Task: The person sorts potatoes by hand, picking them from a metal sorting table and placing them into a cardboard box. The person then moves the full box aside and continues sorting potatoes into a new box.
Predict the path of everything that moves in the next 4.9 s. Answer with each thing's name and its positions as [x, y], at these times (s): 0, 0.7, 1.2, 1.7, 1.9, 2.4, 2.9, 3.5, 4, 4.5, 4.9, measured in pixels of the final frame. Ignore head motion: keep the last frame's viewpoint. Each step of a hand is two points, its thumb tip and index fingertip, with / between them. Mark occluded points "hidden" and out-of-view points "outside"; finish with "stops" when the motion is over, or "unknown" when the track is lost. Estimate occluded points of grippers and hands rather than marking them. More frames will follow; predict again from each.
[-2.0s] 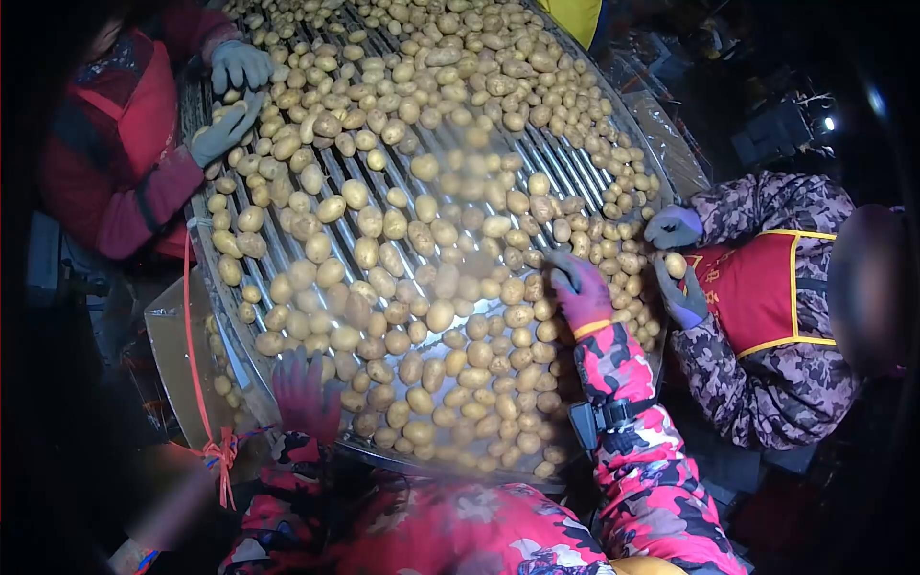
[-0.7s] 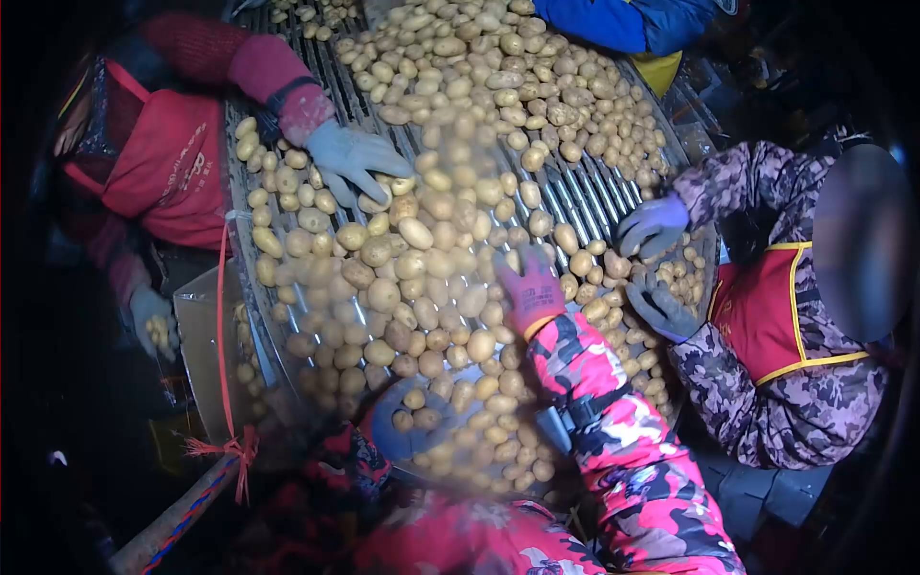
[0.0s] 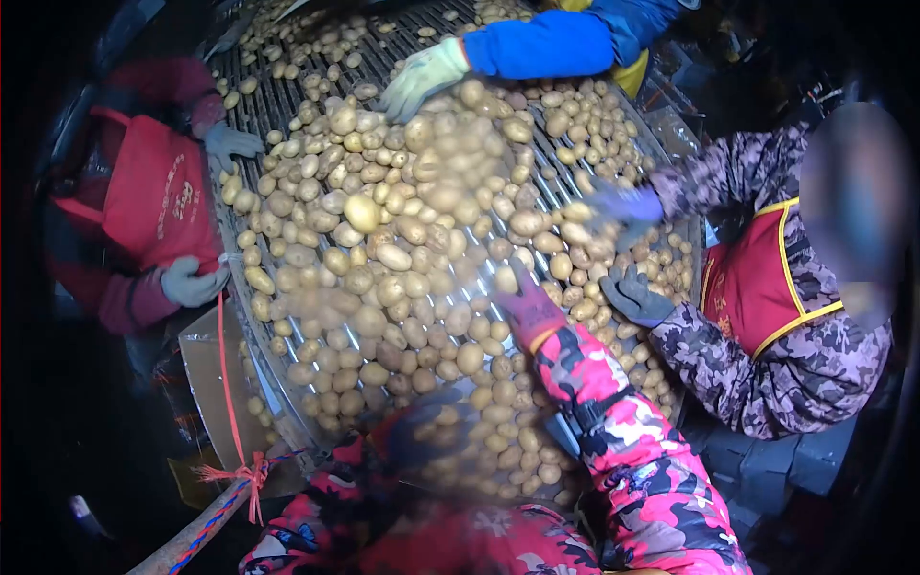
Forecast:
handful of yellow potatoes: [438, 424] [439, 452] [403, 446] [383, 466] [403, 481] [412, 485] [366, 519] [307, 524] hidden hidden hidden
left hand: [431, 416]/[454, 401] [436, 414]/[472, 422] [376, 407]/[405, 409] [403, 471]/[414, 451] [390, 456]/[417, 450] [407, 470]/[431, 464] [358, 507]/[365, 510] [284, 509]/[298, 512] [275, 512]/[283, 507] [461, 511]/[480, 490] [410, 440]/[418, 415]
right hand: [509, 310]/[494, 282] [474, 319]/[473, 296] [436, 336]/[432, 317] [456, 324]/[456, 315] [439, 396]/[452, 381] [493, 437]/[506, 416] [458, 382]/[443, 364] [317, 555]/[289, 524] [423, 539]/[423, 514] [489, 553]/[500, 531] [564, 531]/[587, 516]

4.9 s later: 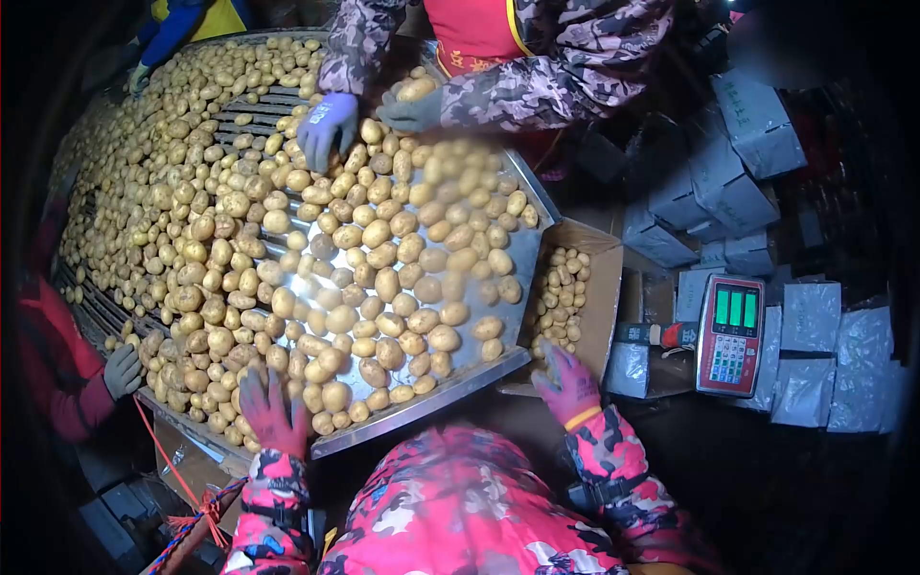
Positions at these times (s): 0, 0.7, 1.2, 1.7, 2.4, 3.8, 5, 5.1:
left hand: [294, 401]/[273, 371] [284, 412]/[266, 383] [309, 409]/[284, 385] [435, 374]/[430, 339] [433, 367]/[429, 331] [425, 365]/[420, 331] [524, 421]/[522, 395] [521, 420]/[518, 394]
right hand: [535, 380]/[545, 345] [413, 369]/[399, 336] [567, 433]/[580, 411] [582, 459]/[602, 440] [539, 288]/[546, 273] [570, 286]/[576, 276] [559, 322]/[569, 309] [559, 325]/[568, 311]

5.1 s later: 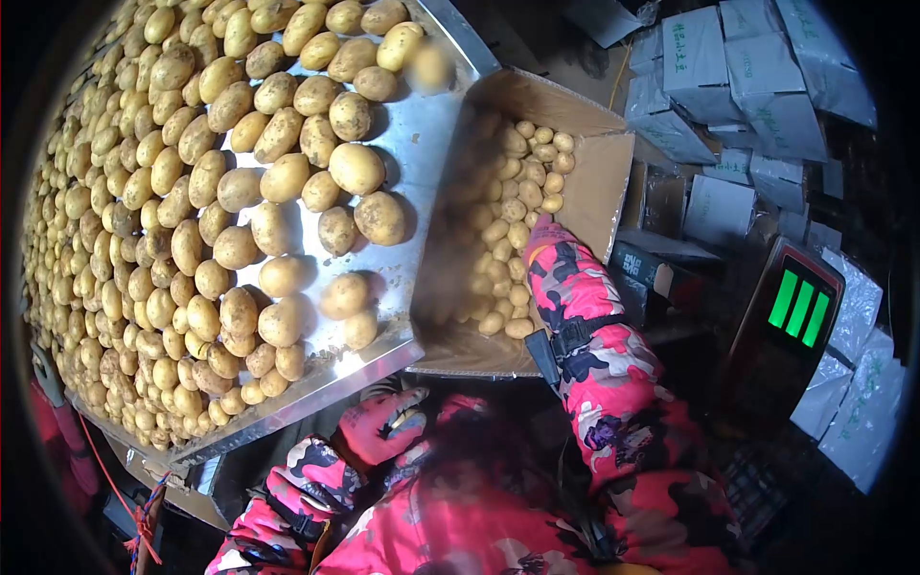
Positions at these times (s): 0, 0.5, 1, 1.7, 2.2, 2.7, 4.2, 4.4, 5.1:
left hand: [420, 432]/[417, 391] [408, 422]/[405, 387] [410, 426]/[406, 391] [412, 476]/[421, 437] [253, 452]/[267, 420] [246, 476]/[253, 467] [201, 481]/[206, 469] [199, 484]/[205, 469] [183, 372]/[195, 359]
right hand: [520, 243]/[538, 220] [509, 289]/[516, 247] [496, 298]/[508, 275] [674, 447]/[648, 425] [577, 546]/[526, 476] [536, 557]/[491, 503] [427, 570]/[387, 509] [424, 566]/[388, 506] [487, 559]/[496, 531]

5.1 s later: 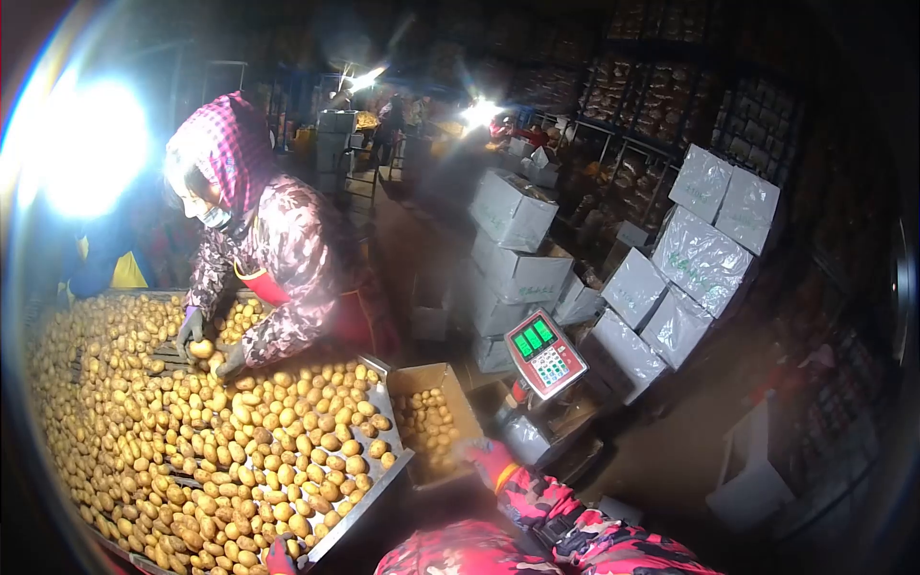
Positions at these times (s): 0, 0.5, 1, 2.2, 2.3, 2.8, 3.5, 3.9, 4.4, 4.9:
small pale yellow potato: hidden hidden hidden [198, 504] [204, 512] hidden hidden hidden hidden [212, 519]
right hand: [459, 449]/[455, 442] [336, 342]/[346, 303] unknown

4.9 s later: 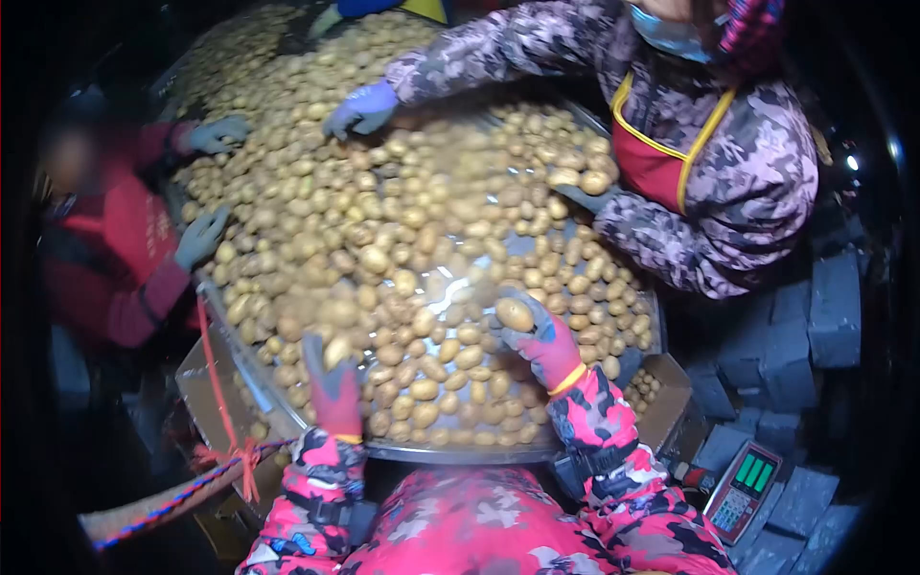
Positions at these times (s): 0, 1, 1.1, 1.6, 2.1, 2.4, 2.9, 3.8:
small pale yellow potato: [336, 352] [197, 479] [140, 446] hidden hidden hidden hidden hidden
pair of brownish potatoes: hidden hidden hidden hidden hidden hidden [521, 340] [472, 337]
left hand: [353, 370]/[323, 339] [191, 483]/[196, 471] [154, 473]/[162, 456] [353, 445]/[358, 419] [432, 354]/[433, 318] [405, 380]/[398, 343] [518, 316]/[538, 324] [480, 358]/[486, 326]
right hand: [501, 338]/[501, 295] [394, 452]/[389, 434] [400, 453]/[398, 436] [512, 475]/[511, 456] [576, 437]/[580, 414] [578, 324]/[585, 304] [582, 317]/[587, 297] [484, 348]/[483, 308]

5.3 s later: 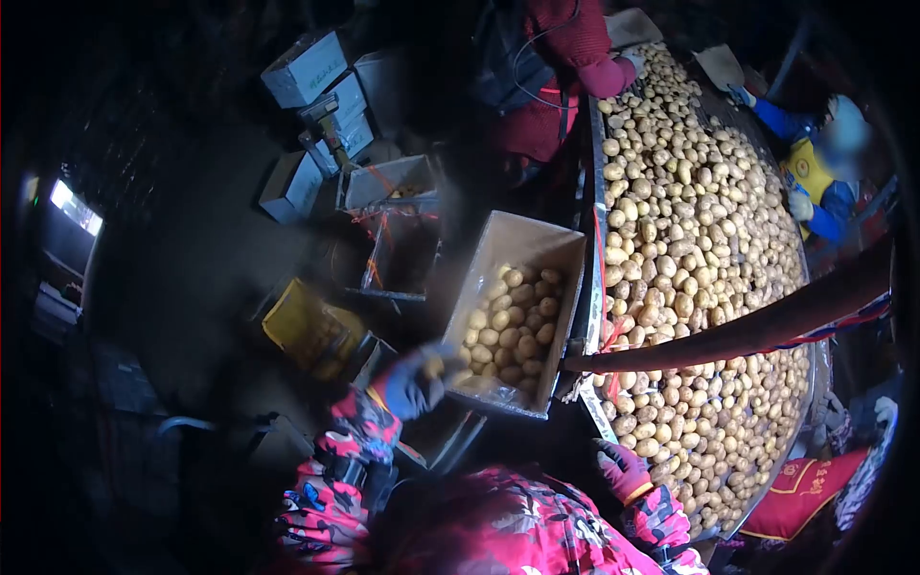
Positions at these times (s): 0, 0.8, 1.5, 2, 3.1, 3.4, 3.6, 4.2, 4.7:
round yellow potato: hidden hidden hidden hidden [652, 435] [470, 429] [299, 351] hidden hidden
left hand: [425, 342]/[449, 346] [635, 419]/[634, 411] [642, 381]/[637, 367] [621, 379]/[618, 358] [658, 415]/[648, 427] [444, 396]/[471, 396] [295, 366]/[314, 357] [669, 408]/[673, 393] [641, 404]/[636, 409]
right hand: [600, 461]/[598, 444] [638, 528]/[642, 512] [691, 375]/[702, 352] [663, 381]/[662, 355] [651, 431]/[653, 410] [703, 389]/[703, 376] [655, 420]/[655, 405] [659, 509]/[663, 497] [722, 344]/[731, 316]

